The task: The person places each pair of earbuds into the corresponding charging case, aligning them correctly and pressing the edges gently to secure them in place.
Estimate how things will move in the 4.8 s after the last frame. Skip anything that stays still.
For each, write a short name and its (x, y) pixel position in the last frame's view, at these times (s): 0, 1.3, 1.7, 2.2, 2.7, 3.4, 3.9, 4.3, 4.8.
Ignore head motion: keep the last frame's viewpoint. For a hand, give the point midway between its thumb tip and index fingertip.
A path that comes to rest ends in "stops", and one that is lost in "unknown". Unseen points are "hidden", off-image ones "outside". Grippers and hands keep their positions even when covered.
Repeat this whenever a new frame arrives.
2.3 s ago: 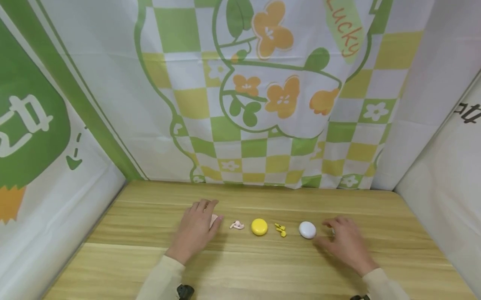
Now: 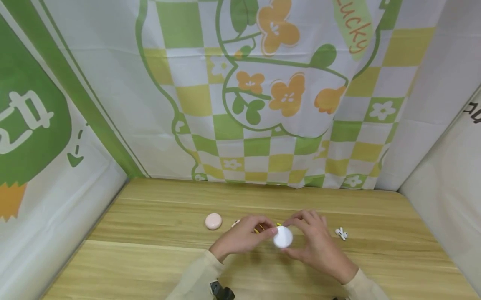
white round charging case: (283, 238) (279, 239) (277, 231) (278, 222) (278, 222) (278, 219) (276, 218) stops
left hand: (270, 228) (269, 234) (266, 227) (269, 220) (269, 220) (268, 219) stops
right hand: (276, 238) (272, 240) (274, 232) (277, 219) (275, 218) (274, 214) stops

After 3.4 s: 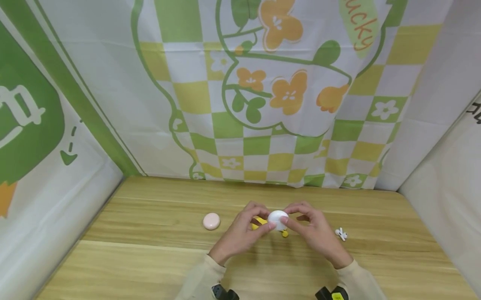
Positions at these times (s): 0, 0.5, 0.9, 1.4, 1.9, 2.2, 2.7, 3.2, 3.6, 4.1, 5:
white earbud: (340, 234) (340, 234) (340, 234) (340, 234) (340, 234) (340, 234) (340, 234) (340, 234) (338, 233) (337, 233) (327, 214)
right hand: (274, 215) (272, 213) (271, 214) (270, 215) (272, 214) (276, 211) (311, 210) (328, 223) (328, 229) (327, 230) (316, 212)

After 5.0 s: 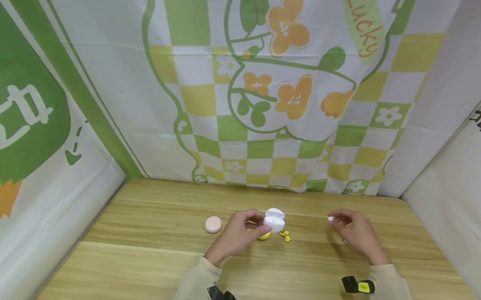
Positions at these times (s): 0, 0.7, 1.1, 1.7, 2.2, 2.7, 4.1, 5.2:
white earbud: (331, 218) (315, 218) (310, 217) (307, 217) (300, 217) (292, 216) (284, 218) (279, 217)
right hand: (319, 216) (305, 213) (303, 213) (301, 213) (294, 215) (287, 214) (279, 218) (293, 215)

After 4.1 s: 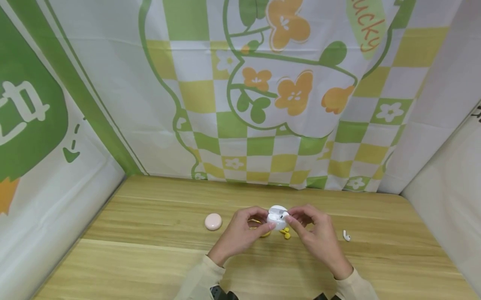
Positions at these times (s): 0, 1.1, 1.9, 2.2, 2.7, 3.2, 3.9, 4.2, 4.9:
white earbud: (346, 237) (346, 237) (346, 237) (346, 237) (346, 236) (346, 235) (339, 225) (327, 218) (303, 213)
right hand: (279, 215) (294, 213) (332, 222) (335, 230) (334, 235) (334, 235) (329, 227) (318, 218) (296, 213)

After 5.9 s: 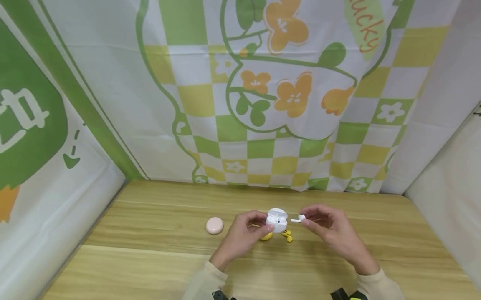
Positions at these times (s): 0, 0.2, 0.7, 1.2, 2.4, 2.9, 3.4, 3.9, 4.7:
white earbud: (299, 219) (299, 218) (293, 210) (288, 209) (279, 212) (278, 216) (278, 215) (278, 216) hidden
right hand: (292, 216) (291, 214) (285, 207) (280, 207) (274, 211) (279, 206) (283, 203) (281, 209) (278, 212)

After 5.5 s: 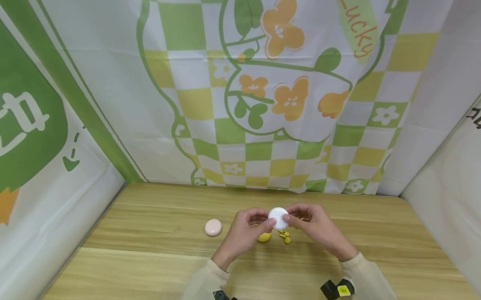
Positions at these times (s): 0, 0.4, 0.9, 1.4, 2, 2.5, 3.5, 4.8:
white round charging case: (278, 218) (279, 218) (280, 219) (293, 222) (328, 231) (333, 235) stops
left hand: (267, 218) (267, 218) (268, 219) (260, 214) (237, 207) (233, 206) (228, 205) (213, 207)
right hand: (275, 213) (273, 216) (271, 220) (283, 222) (316, 230) (321, 235) (280, 227) (255, 232)

